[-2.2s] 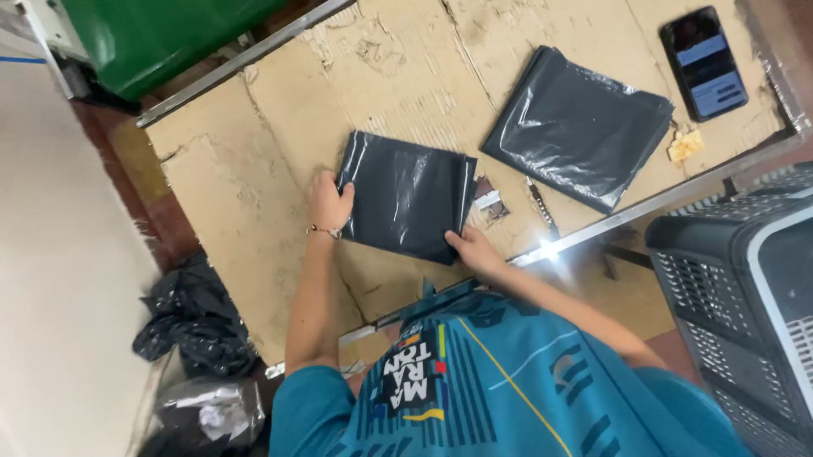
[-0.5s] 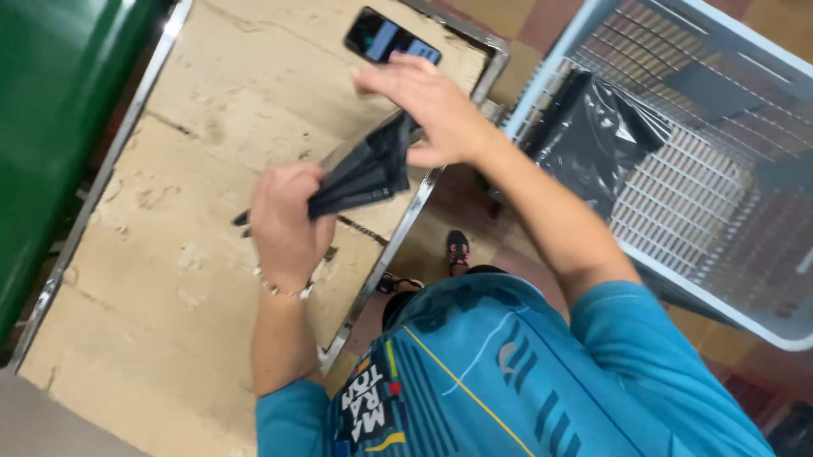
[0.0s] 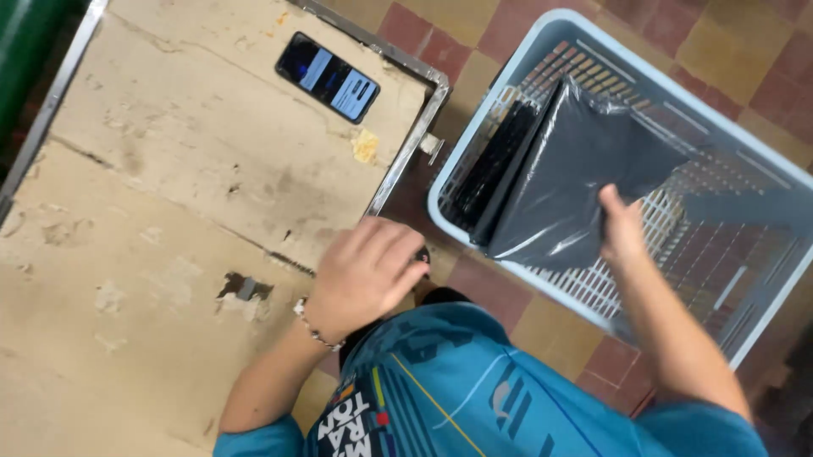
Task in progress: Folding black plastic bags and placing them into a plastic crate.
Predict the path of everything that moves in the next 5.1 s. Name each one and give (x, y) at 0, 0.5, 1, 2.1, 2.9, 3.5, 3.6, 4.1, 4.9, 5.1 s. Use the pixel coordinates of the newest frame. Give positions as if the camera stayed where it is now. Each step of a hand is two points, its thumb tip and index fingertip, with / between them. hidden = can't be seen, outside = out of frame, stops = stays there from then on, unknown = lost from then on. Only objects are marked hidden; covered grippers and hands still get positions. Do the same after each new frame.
black plastic bag stack: (578, 184) (549, 185) (542, 173) hidden hidden hidden hidden hidden hidden hidden
black plastic bag stack: hidden hidden hidden hidden outside outside (4, 366) (21, 360) (63, 386) (46, 400)
black plastic bag stack: hidden hidden hidden hidden outside (84, 96) stops
left hand: (428, 261)/(423, 234) (490, 205)/(483, 211) (496, 191)/(486, 158) (5, 342)/(31, 328) outside outside outside (15, 373)/(25, 368) outside/(158, 456) (197, 449)/(155, 445)
right hand: (604, 175)/(602, 171) (566, 188)/(565, 194) (583, 169)/(581, 180) (78, 174)/(77, 181) (40, 159)/(57, 157) (158, 342)/(170, 325) (183, 337)/(183, 322) (194, 333)/(202, 317) (211, 321)/(222, 314) (163, 327)/(203, 322)

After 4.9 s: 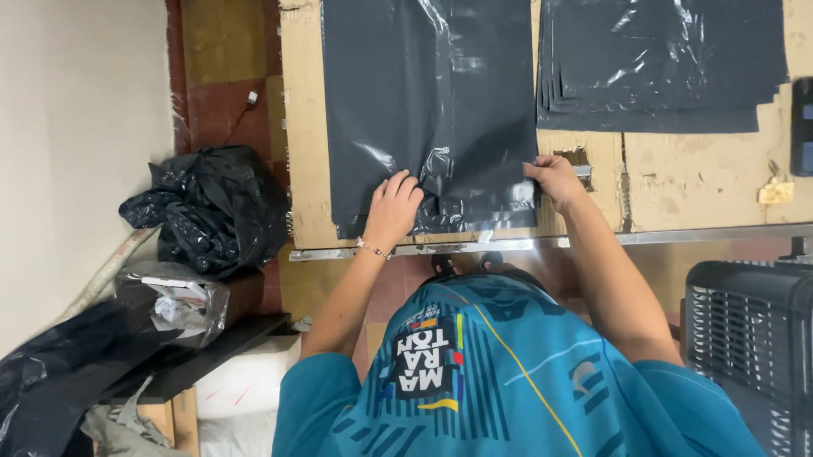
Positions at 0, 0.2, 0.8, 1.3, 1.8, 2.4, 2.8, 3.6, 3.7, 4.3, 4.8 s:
black plastic bag stack: (429, 83) (428, 77) (434, 50) (463, 165) (424, 52) (436, 61) (437, 88) (436, 107) (438, 106) (436, 188) (395, 169)
left hand: (420, 199)/(418, 196) (447, 224)/(432, 187) (398, 222)/(385, 186) (319, 414)/(337, 367) outside (387, 9)/(375, 3) (318, 27)/(368, 41) (427, 102)/(399, 62) (405, 126)/(372, 87) (403, 166)/(412, 182) (355, 147)/(330, 123)
right hand: (520, 163)/(526, 166) (540, 132)/(525, 157) (515, 115)/(514, 89) (674, 276)/(657, 268) outside outside (534, 59)/(535, 55) (435, 82)/(444, 36) (471, 73)/(486, 26) (461, 237)/(471, 249) (607, 152)/(605, 152)

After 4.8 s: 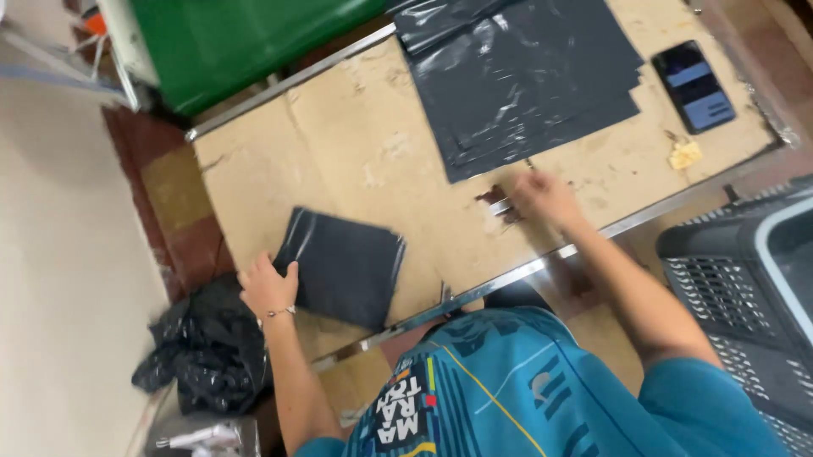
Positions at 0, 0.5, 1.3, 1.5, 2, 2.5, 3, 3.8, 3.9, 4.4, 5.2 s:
black plastic bag stack: (343, 267) (327, 260) stops
black plastic bag stack: (514, 63) (492, 27) (488, 7) outside (524, 75) (546, 138) (472, 108) (499, 132) (496, 135) (497, 132) (502, 139)
left hand: (297, 266)/(268, 255) (478, 133)/(481, 125) (483, 172)/(468, 125) (482, 143)/(456, 107) (458, 230)/(489, 203) (450, 212)/(477, 180) (386, 78)/(360, 65) (424, 111)/(418, 106) (406, 139)/(406, 129) (434, 210)/(414, 171) (454, 209)/(451, 215)
right hand: (511, 188)/(512, 187) (593, 42)/(616, 37) (583, 38)/(583, 41) outside (714, 48)/(706, 30) (760, 89)/(745, 94) (520, 4)/outside (580, 51)/(584, 42) (592, 79)/(594, 66) (596, 135)/(577, 111) (542, 186)/(532, 166)

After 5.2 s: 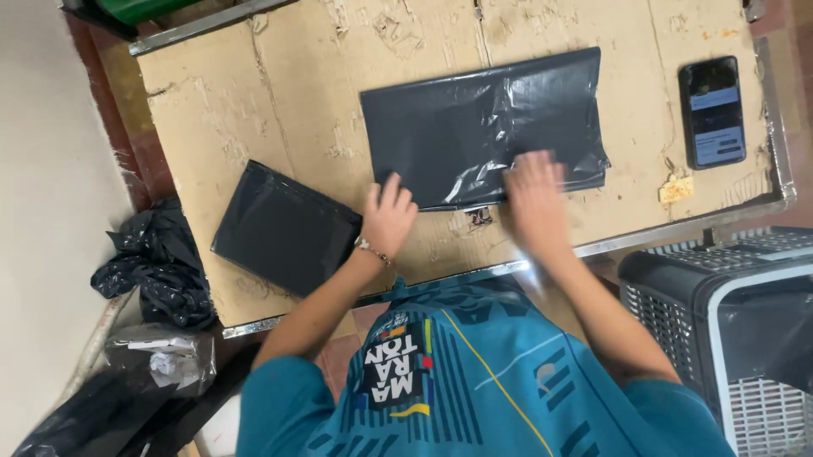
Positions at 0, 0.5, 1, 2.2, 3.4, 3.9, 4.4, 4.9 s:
black plastic bag stack: (483, 129) (538, 149) (559, 142) (277, 228) outside (762, 345) hidden hidden
left hand: (413, 202)/(408, 209) (500, 105)/(498, 145) (501, 112)/(492, 99) (263, 221)/(217, 196) (410, 201)/(411, 185) (363, 122)/(363, 120) (236, 22)/(269, 24) (230, 114)/(231, 116)
right hand: (509, 196)/(504, 172) (545, 212)/(532, 215) (578, 192)/(569, 196) (281, 309)/(275, 266) outside outside outside (494, 4)/(492, 16)

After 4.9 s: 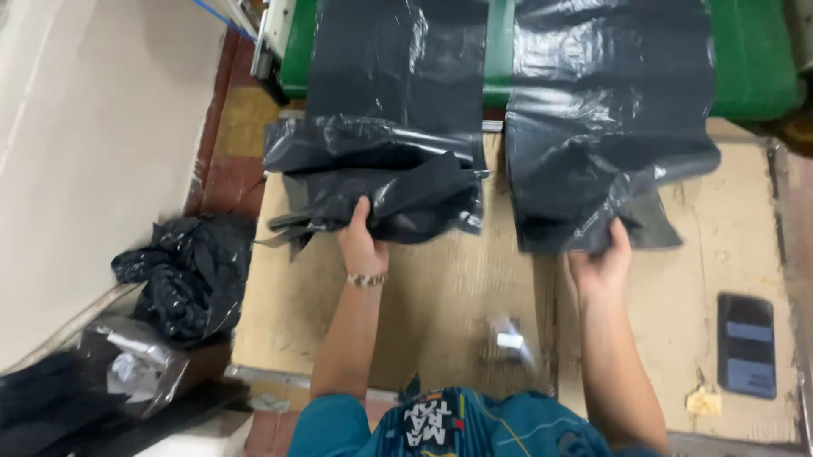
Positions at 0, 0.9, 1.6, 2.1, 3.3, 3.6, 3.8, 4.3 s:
black plastic bag stack: (387, 114) (373, 238) (364, 258) (362, 266) (368, 259) (377, 236) (383, 234) (375, 240)
black plastic bag stack: (607, 114) (496, 381) stops
left hand: (366, 201)/(360, 200) (368, 256)/(353, 256) (363, 325)/(346, 295) (324, 289)/(302, 265) (433, 396)/(436, 400) (358, 308)/(368, 313) (288, 285)/(304, 291) (308, 281)/(290, 276)
right hand: (607, 208)/(602, 214) (465, 256)/(469, 253) (429, 281)/(431, 257) (393, 268)/(409, 251) (422, 292)/(435, 275) (456, 317)/(456, 296) (457, 302)/(475, 300) (448, 276)/(478, 280)

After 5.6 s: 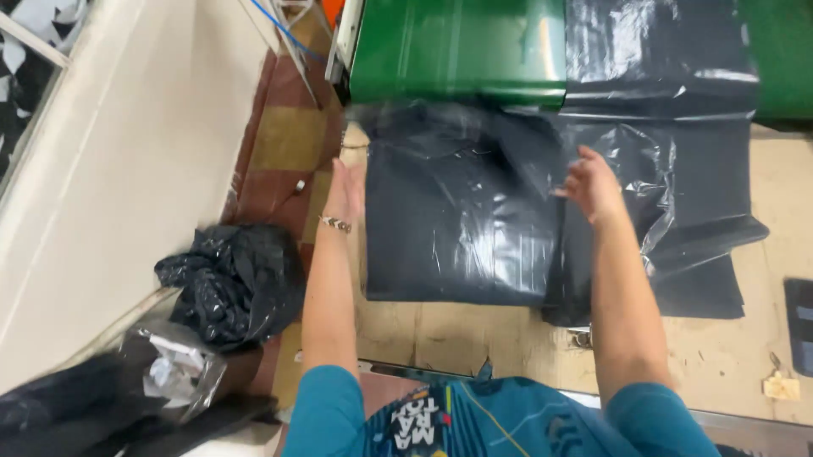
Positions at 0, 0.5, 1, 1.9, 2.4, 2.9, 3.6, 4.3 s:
black plastic bag stack: (460, 206) (454, 188) (447, 218) (457, 260) (451, 267) (452, 278) (446, 311) (443, 293)
left hand: (341, 151)/(375, 147) (365, 281)/(365, 284) (464, 217)/(458, 192) (399, 208)/(415, 206) (363, 286)/(358, 256) (353, 305)/(364, 310) (433, 402)/(406, 394) (397, 268)/(387, 261)
right hand: (573, 166)/(578, 148) (540, 285)/(553, 280) (519, 157)/(547, 144) (532, 229)/(530, 220) (544, 286)/(528, 259) (549, 317)/(539, 308) (439, 388)/(428, 363) (601, 325)/(597, 325)

